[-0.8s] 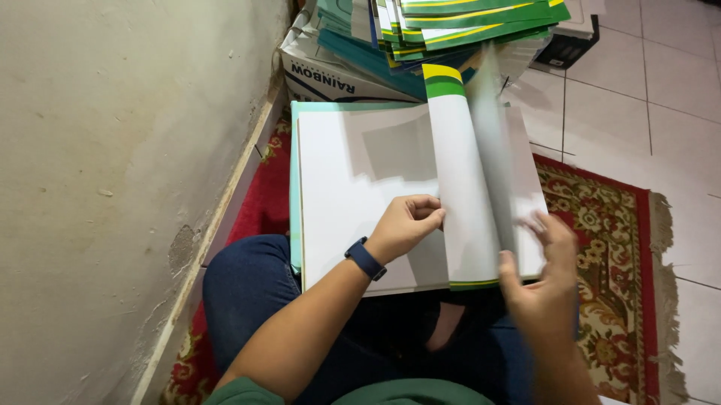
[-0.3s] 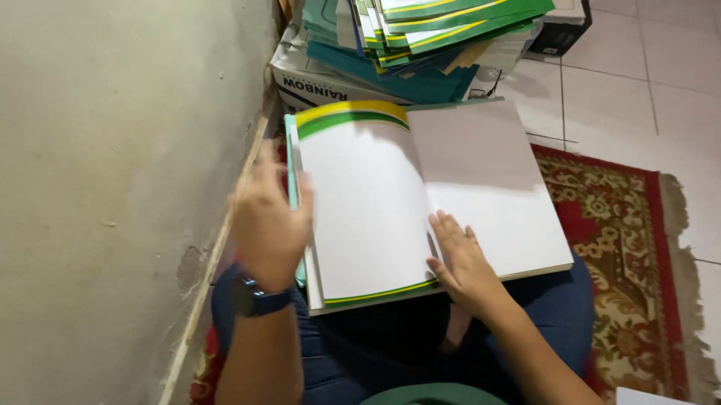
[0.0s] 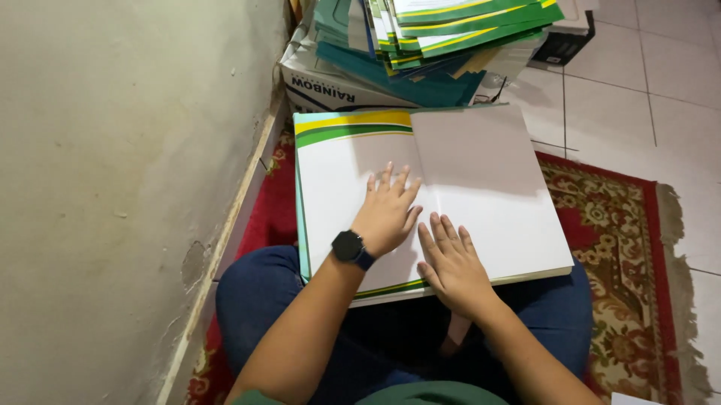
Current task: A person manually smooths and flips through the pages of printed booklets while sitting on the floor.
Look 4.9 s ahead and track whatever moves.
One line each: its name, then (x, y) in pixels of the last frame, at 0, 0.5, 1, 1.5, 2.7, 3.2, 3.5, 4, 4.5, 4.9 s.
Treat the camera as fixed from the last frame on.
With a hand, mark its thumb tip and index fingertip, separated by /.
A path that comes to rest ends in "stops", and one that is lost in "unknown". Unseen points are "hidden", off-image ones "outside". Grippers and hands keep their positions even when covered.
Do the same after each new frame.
left hand: (417, 207)/(414, 180) (406, 180)/(405, 152) (404, 177)/(400, 148) (396, 180)/(395, 151) (402, 166)/(392, 145) (402, 165)/(392, 143) (402, 164)/(392, 142) (401, 166)/(392, 145) (399, 164)/(391, 144) (418, 167)/(414, 139)
right hand: (417, 264)/(418, 226) (411, 208)/(413, 175) (412, 216)/(416, 183) (401, 176)/(401, 144) (403, 200)/(408, 169) (394, 153)/(396, 123) (397, 156)/(399, 127) (405, 209)/(410, 178) (397, 153)/(398, 123) (417, 231)/(419, 197)

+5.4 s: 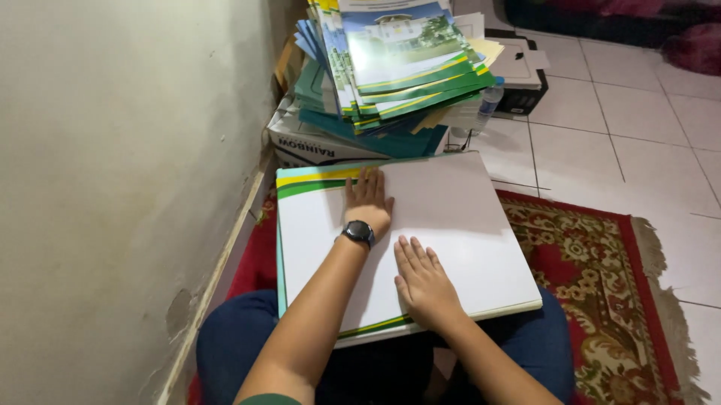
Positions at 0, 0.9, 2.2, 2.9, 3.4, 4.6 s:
white printed sheet with green and yellow stripes: (338, 250) (344, 249) (339, 246) (338, 232) (347, 238) (340, 238)
left hand: (390, 197)/(378, 173) (377, 207)/(364, 182) (385, 214)/(366, 186) (394, 208)/(386, 182) (398, 169)/(387, 147) (380, 225)/(391, 206)
right hand: (397, 276)/(397, 242) (380, 212)/(380, 183) (376, 202)/(372, 175) (398, 264)/(401, 231) (413, 269)/(415, 235) (403, 262)/(411, 266)

